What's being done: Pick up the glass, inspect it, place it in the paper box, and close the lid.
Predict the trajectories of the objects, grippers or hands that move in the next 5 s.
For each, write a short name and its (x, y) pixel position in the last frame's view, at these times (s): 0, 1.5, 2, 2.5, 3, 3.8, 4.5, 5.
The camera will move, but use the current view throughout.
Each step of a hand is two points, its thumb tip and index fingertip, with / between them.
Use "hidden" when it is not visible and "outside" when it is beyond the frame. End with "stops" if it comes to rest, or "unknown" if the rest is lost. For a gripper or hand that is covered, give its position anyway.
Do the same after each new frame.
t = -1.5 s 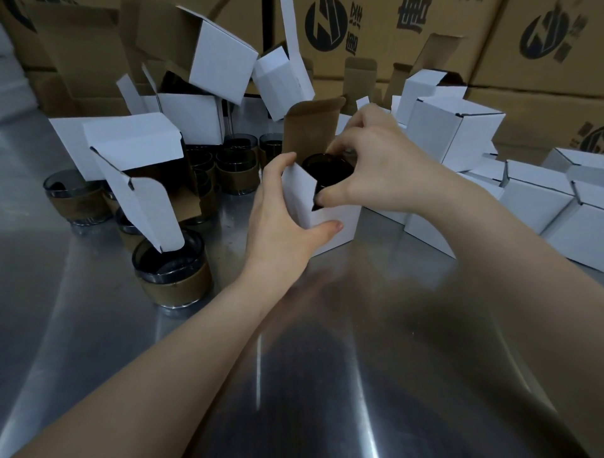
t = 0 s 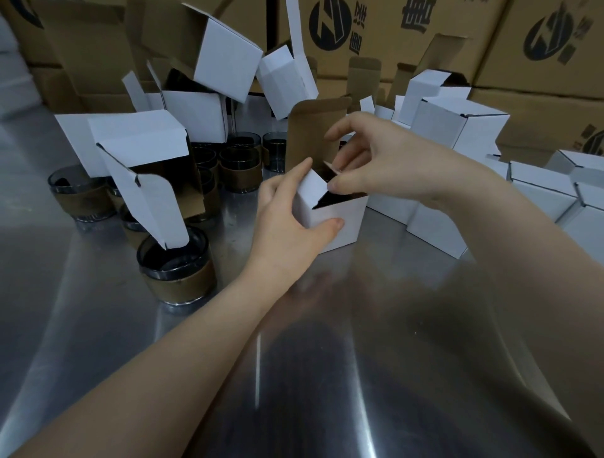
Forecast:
small white paper box: (332, 213) (319, 208) (322, 208) (320, 209) (319, 209) (314, 193) (343, 180) (365, 163)
left hand: (340, 215)/(310, 155) (311, 191)/(314, 161) (311, 197)/(322, 173) (311, 199)/(323, 185) (304, 195)/(314, 171) (308, 187)/(290, 169) (310, 215)/(330, 207) (304, 213)/(326, 208)
right hand: (325, 183)/(322, 138) (331, 170)/(326, 162) (329, 182)/(326, 171) (329, 193)/(327, 182) (324, 189)/(326, 184) (311, 191)/(303, 164) (345, 172)/(349, 151) (309, 161)/(296, 134)

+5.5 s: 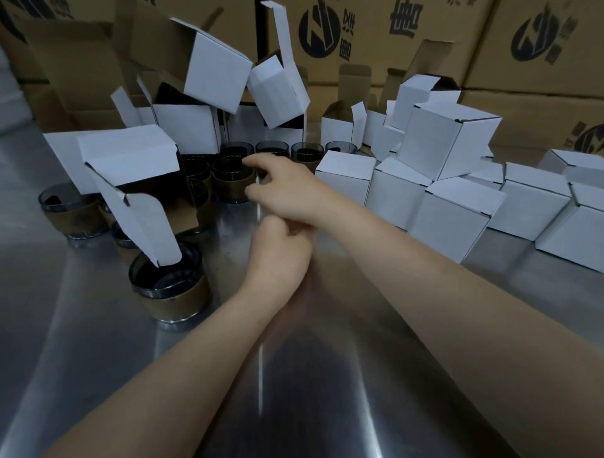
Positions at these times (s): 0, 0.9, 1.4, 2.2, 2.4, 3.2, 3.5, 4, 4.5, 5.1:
dark glass with brown sleeve: (233, 178) (284, 197) (299, 201) (311, 194) (310, 192) (311, 183) (312, 190) (308, 190) (325, 177) (312, 190)
left hand: (304, 224)/(313, 221) (293, 225)/(281, 189) (319, 222)/(284, 180) (321, 217)/(288, 173) (316, 215)/(288, 171) (317, 211)/(292, 168) (321, 202)/(294, 171) (327, 209)/(290, 160) (327, 215)/(294, 154) (330, 213)/(293, 176)
right hand: (247, 186)/(241, 154) (285, 204)/(293, 202) (297, 209)/(312, 165) (300, 216)/(321, 182) (296, 213)/(316, 170) (306, 204)/(319, 160) (313, 195)/(312, 172) (317, 189)/(297, 187) (349, 154)/(292, 199) (314, 183)/(307, 179)

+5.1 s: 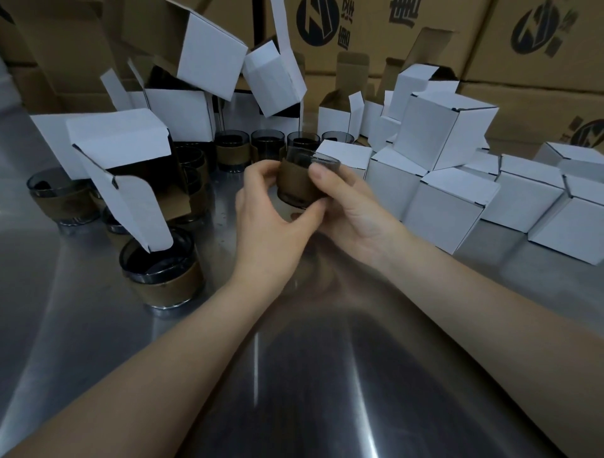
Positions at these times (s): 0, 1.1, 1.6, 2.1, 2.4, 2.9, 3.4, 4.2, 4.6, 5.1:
dark glass with brown sleeve: (306, 178) (314, 133) (186, 96) (268, 79) (329, 78) (326, 75) (296, 125) (306, 163) (317, 167) (321, 166)
small white paper box: (132, 167) (132, 167) (130, 167) (190, 113) (260, 141) (273, 169) (295, 190) (306, 196) (314, 199) (318, 201)
left hand: (325, 202)/(287, 163) (260, 190)/(279, 180) unknown
right hand: (309, 170)/(302, 167) (317, 139)/(300, 138) (200, 95)/(177, 104) (274, 81)/(251, 80) (330, 48)/(315, 71) (327, 62)/(315, 80) (283, 137)/(298, 94) (309, 187)/(311, 157) (334, 182)/(324, 160) (326, 195)/(314, 149)

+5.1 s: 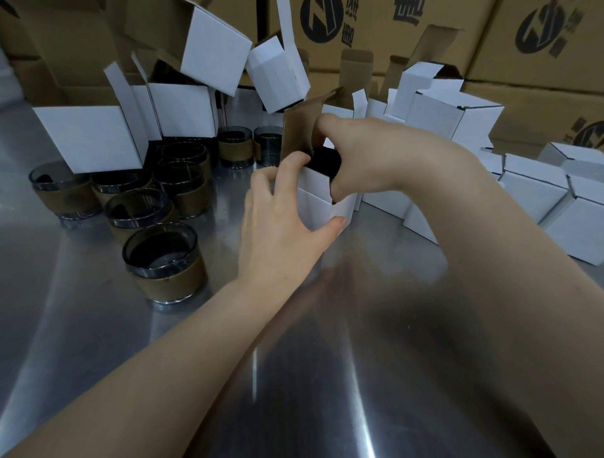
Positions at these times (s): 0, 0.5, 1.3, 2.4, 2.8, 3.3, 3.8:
small white paper box: (321, 198) (324, 199) (306, 204) (303, 198) (303, 197) (303, 196) (299, 195)
left hand: (345, 217)/(309, 153) (344, 216)/(307, 151) (288, 186)/(270, 159) (290, 175)/(293, 155) (289, 179)/(301, 161) (290, 178)/(303, 169) (286, 186)/(265, 145)
right hand: (330, 192)/(318, 146) (326, 195)/(315, 157) (323, 167)/(311, 169) (312, 169)/(309, 164) (312, 174)/(308, 164) (307, 169)/(316, 176) (308, 177)/(304, 152)

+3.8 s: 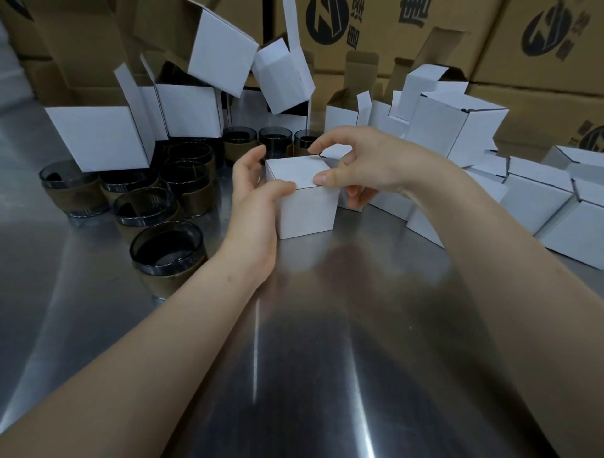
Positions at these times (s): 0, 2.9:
small white paper box: (303, 195) (375, 180)
small white paper box: (100, 132) (250, 109)
left hand: (290, 186)/(270, 146) (279, 198)/(245, 164)
right hand: (312, 178)/(308, 153) (296, 121)/(290, 119)

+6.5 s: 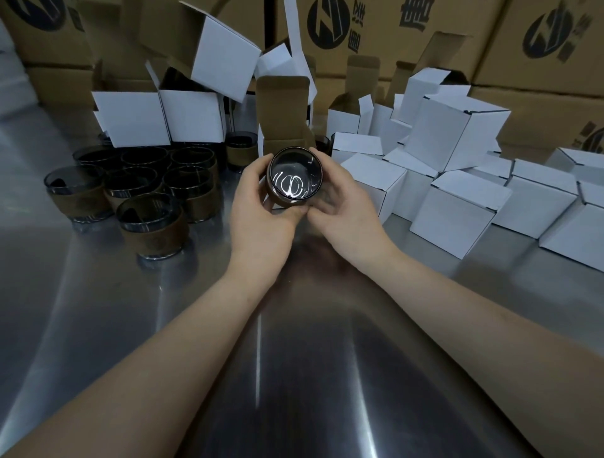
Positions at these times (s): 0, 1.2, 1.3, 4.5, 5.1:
dark glass with brown sleeve: (293, 177) (305, 170) (309, 168) (306, 174) (293, 177)
right hand: (310, 214)/(310, 157) (290, 194)/(330, 141) (291, 192)/(332, 138) (291, 196)/(322, 164) (316, 179)/(296, 136)

